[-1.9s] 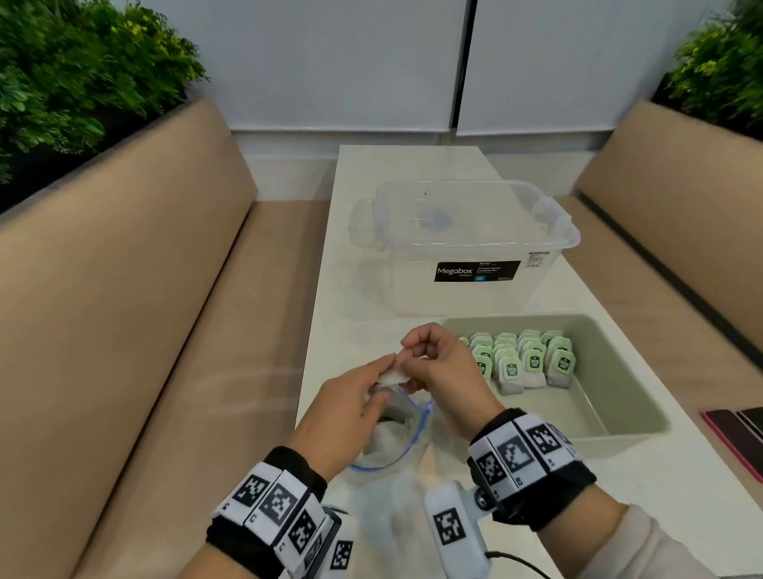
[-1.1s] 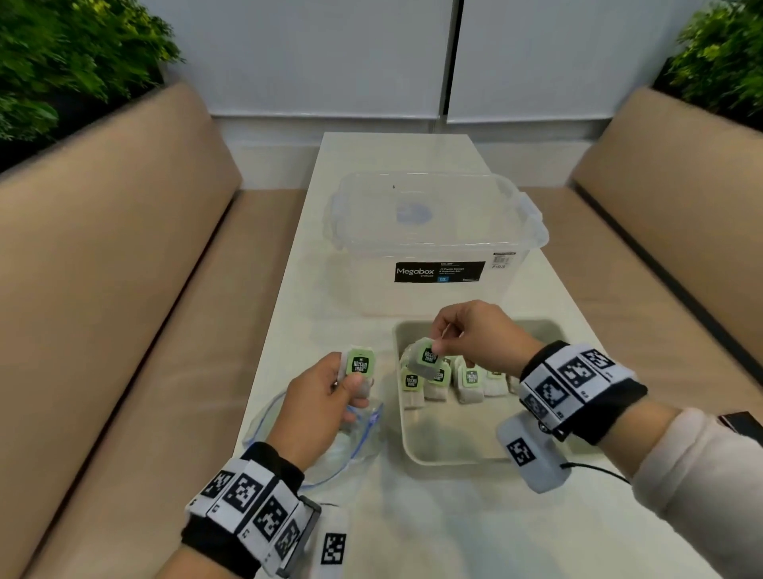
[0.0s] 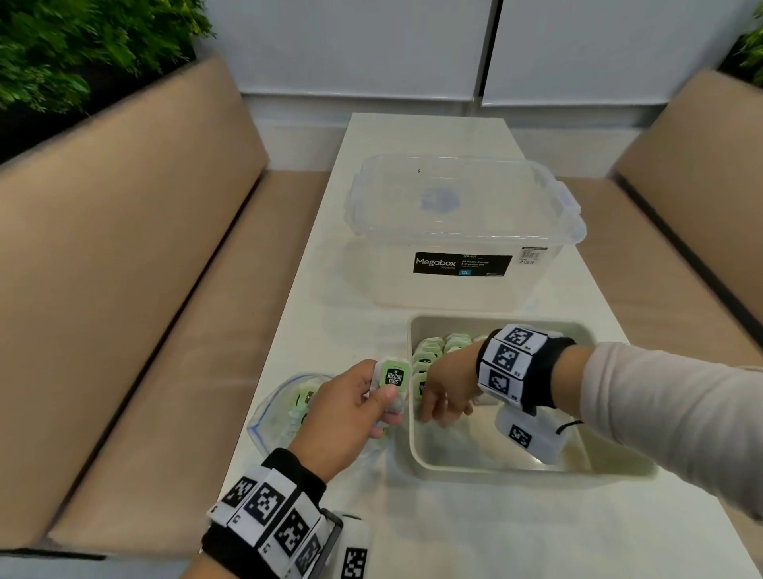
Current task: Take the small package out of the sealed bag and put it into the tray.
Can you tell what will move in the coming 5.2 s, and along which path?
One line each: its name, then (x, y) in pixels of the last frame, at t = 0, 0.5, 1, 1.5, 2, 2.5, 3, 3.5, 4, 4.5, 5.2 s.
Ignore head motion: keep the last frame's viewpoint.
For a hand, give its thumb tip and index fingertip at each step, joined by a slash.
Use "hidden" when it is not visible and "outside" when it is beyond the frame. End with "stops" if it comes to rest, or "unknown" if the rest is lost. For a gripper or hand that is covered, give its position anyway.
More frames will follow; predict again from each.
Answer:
clear zip bag with blue seal: (292, 415) (292, 415) (292, 415) (292, 415) (292, 415) (292, 415) (292, 415) (293, 448) (300, 460) (307, 428) (307, 428)
tea bag with green tag: (392, 380) (387, 375) (453, 363) (454, 388) (446, 387) (446, 381) (453, 382) stops
tea bag with green tag: hidden hidden hidden hidden hidden hidden hidden hidden (315, 428) (299, 375) (479, 352)
tea bag with green tag: hidden hidden hidden hidden hidden hidden hidden hidden hidden (277, 378) (411, 369)
left hand: (390, 386)/(395, 391) (385, 379)/(387, 381) (428, 394)/(420, 363) (419, 398)/(419, 370) (417, 399)/(418, 362) (413, 398)/(418, 364) (291, 393)/(314, 396) (269, 452)/(305, 395) (307, 472)/(324, 383) (302, 386)/(315, 363) (418, 363)/(433, 373)
right hand: (451, 412)/(422, 417) (433, 395)/(419, 378) (454, 358)/(457, 348) (459, 378)/(455, 371) (477, 415)/(453, 413) (478, 399)/(450, 401) (394, 366)/(386, 370) (329, 432)/(330, 415) (313, 415)/(319, 400) (279, 394)/(298, 366) (484, 340)/(485, 342)

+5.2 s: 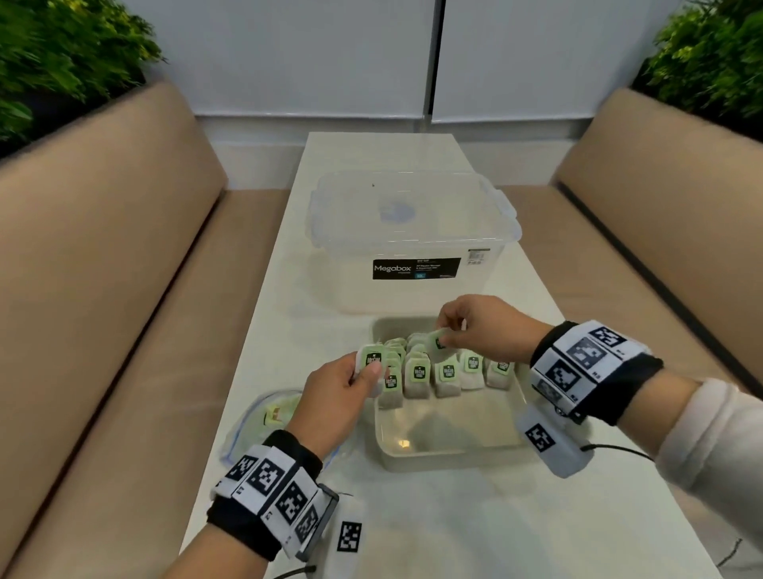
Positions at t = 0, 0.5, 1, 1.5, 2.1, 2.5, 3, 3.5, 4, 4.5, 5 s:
clear zip bag with blue seal: (265, 425) (265, 425) (265, 425) (265, 425) (265, 425) (265, 425) (265, 425) (265, 425) (253, 464) (245, 471) (238, 501)
tea bag with green tag: (434, 345) (421, 389) stops
tea bag with green tag: (371, 364) (373, 365) (377, 367) (407, 354) (456, 382) (449, 379) stops
left hand: (378, 359)/(392, 367) (384, 358)/(383, 380) (385, 365)/(390, 374) (422, 363)/(418, 364) (382, 381)/(401, 352) (378, 379)/(394, 350) (376, 379)/(394, 350) (292, 390)/(306, 365) (264, 396)/(269, 415) (219, 413)/(263, 422) (247, 415)/(236, 394)
right hand: (437, 334)/(438, 336) (428, 379)/(419, 372) (427, 375)/(419, 359) (408, 343)/(412, 338) (462, 375)/(454, 369) (455, 363)/(452, 351) (468, 385)/(446, 401) (406, 356)/(396, 361) (289, 462)/(301, 429) (293, 415)/(281, 439) (251, 423)/(269, 403)

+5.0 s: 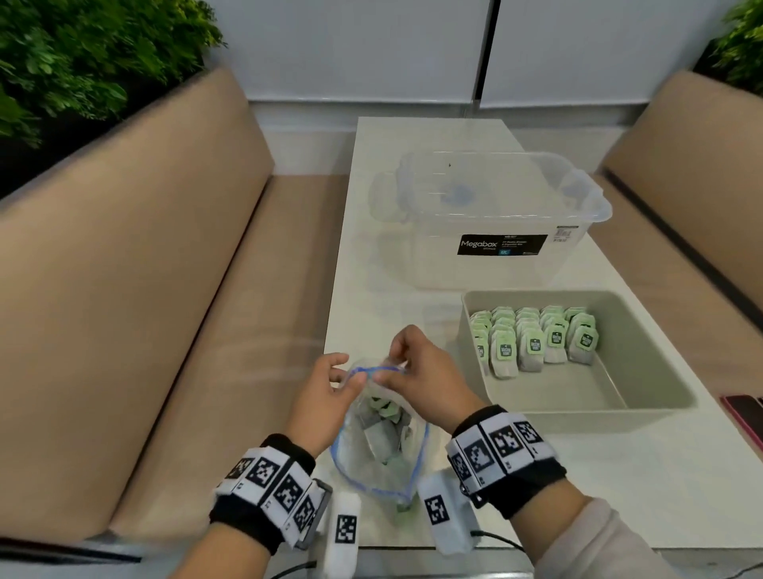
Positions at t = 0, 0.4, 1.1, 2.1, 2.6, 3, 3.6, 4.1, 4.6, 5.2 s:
clear zip bag with blue seal: (380, 439) (379, 427) (361, 413) (382, 423) (392, 409) stops
tea bag with green tag: hidden hidden hidden (386, 387) (382, 360) (394, 341) (561, 304) (604, 328) (574, 358) (558, 354)
tea bag with green tag: hidden hidden hidden (365, 391) (359, 359) (373, 357) (521, 320) (564, 322) (559, 323) (547, 328)
left hand: (362, 370)/(348, 352) (342, 391)/(357, 399) (350, 426)/(360, 361) (367, 405)/(362, 359) (348, 327)/(374, 319) (380, 356)/(382, 339) (525, 316)/(530, 293) (570, 318)/(571, 313) (563, 320)/(563, 324) (550, 323)/(556, 324)
right hand: (374, 376)/(391, 358) (417, 420)/(400, 371) (371, 381)/(367, 365) (393, 382)/(387, 385) (400, 332)/(357, 331) (411, 341)/(384, 313) (562, 297)/(562, 295) (606, 318)/(608, 317) (577, 346)/(568, 341) (560, 345)/(556, 332)

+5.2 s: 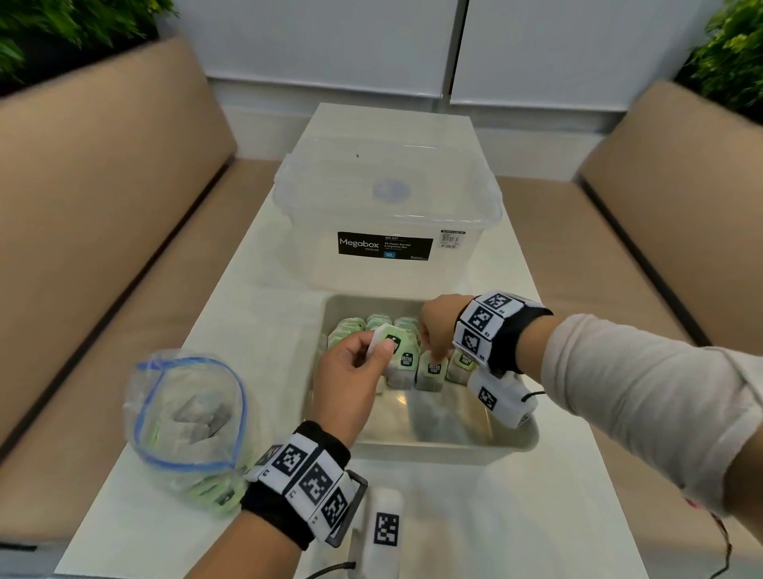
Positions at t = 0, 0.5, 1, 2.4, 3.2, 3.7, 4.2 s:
clear zip bag with blue seal: (188, 421) (188, 421) (188, 421) (188, 421) (188, 421) (143, 445) (90, 426)
tea bag with green tag: (386, 344) (398, 348) (463, 362) hidden (452, 371) stops
left hand: (388, 339)/(395, 341) (398, 348)/(406, 345) (401, 351)/(394, 331) (400, 348)/(398, 336) (213, 340)/(227, 329) (134, 450)/(175, 384) (146, 380)/(157, 378)
right hand: (430, 362)/(434, 347) (403, 341)/(400, 332) (462, 352)/(459, 346) (465, 381)/(463, 380) (356, 353)/(363, 356) (175, 414)/(166, 399) (154, 363)/(159, 355)

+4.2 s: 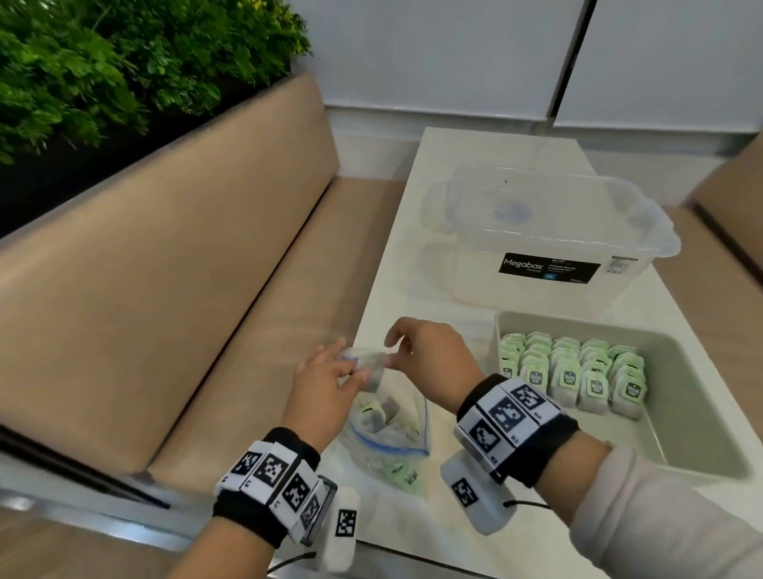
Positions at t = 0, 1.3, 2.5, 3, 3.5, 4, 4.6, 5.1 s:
tea bag with green tag: (368, 364) (417, 345) (575, 356) (563, 325) (558, 328) (559, 317) (582, 297) (605, 309)
tea bag with green tag: hidden (394, 339) hidden hidden hidden hidden (563, 296) (569, 296)
left hand: (366, 370)/(365, 370) (388, 335)/(400, 343) (580, 368)/(574, 374) (548, 339)/(560, 348) (553, 328)/(558, 337) (547, 314)/(546, 323) (571, 307)/(575, 315) (592, 323)/(586, 337)
right hand: (382, 357)/(385, 351) (433, 344)/(428, 345) (572, 355)/(539, 326) (564, 322)/(596, 297) (575, 322)/(599, 314) (557, 355)/(560, 354) (577, 318)/(568, 332) (599, 328)/(599, 324)

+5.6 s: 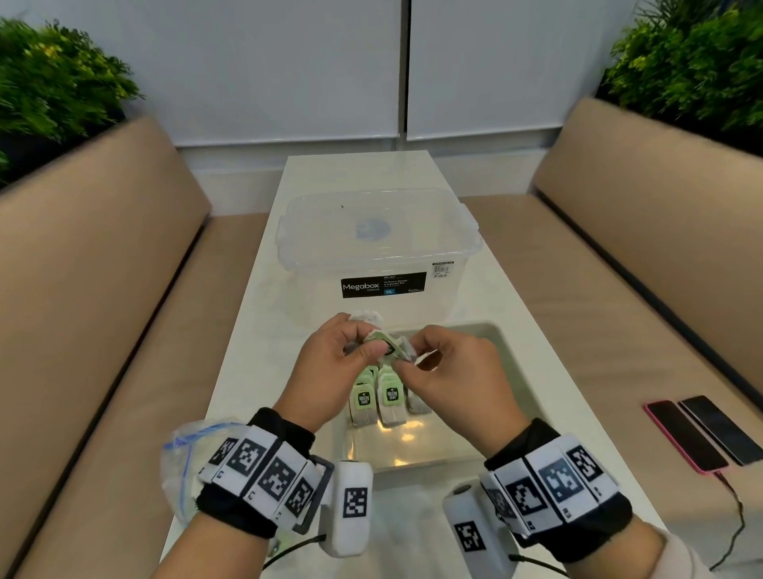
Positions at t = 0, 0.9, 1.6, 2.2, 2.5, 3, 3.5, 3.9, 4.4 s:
tea bag with green tag: (385, 346) (392, 329) (423, 347) (440, 327) (443, 338) (478, 400) (483, 393) (490, 386) (490, 386)
tea bag with green tag: (366, 322) hidden (397, 317) (409, 342) (416, 346) (393, 351) (399, 346) (426, 347) (436, 329)
left hand: (383, 342)/(386, 345) (395, 318)/(401, 334) (434, 339)/(413, 347) (451, 349)/(433, 349) (453, 362)/(433, 357) (404, 367)/(415, 349) (414, 364)/(406, 336) (434, 375)/(411, 327) (431, 331)/(437, 337)
right hand: (393, 358)/(404, 359) (411, 343)/(432, 352) (423, 335)/(418, 329) (446, 316)/(435, 304) (449, 326)/(450, 321) (480, 383)/(477, 381) (482, 365)/(484, 363) (445, 333)/(414, 324) (446, 314)/(428, 313)

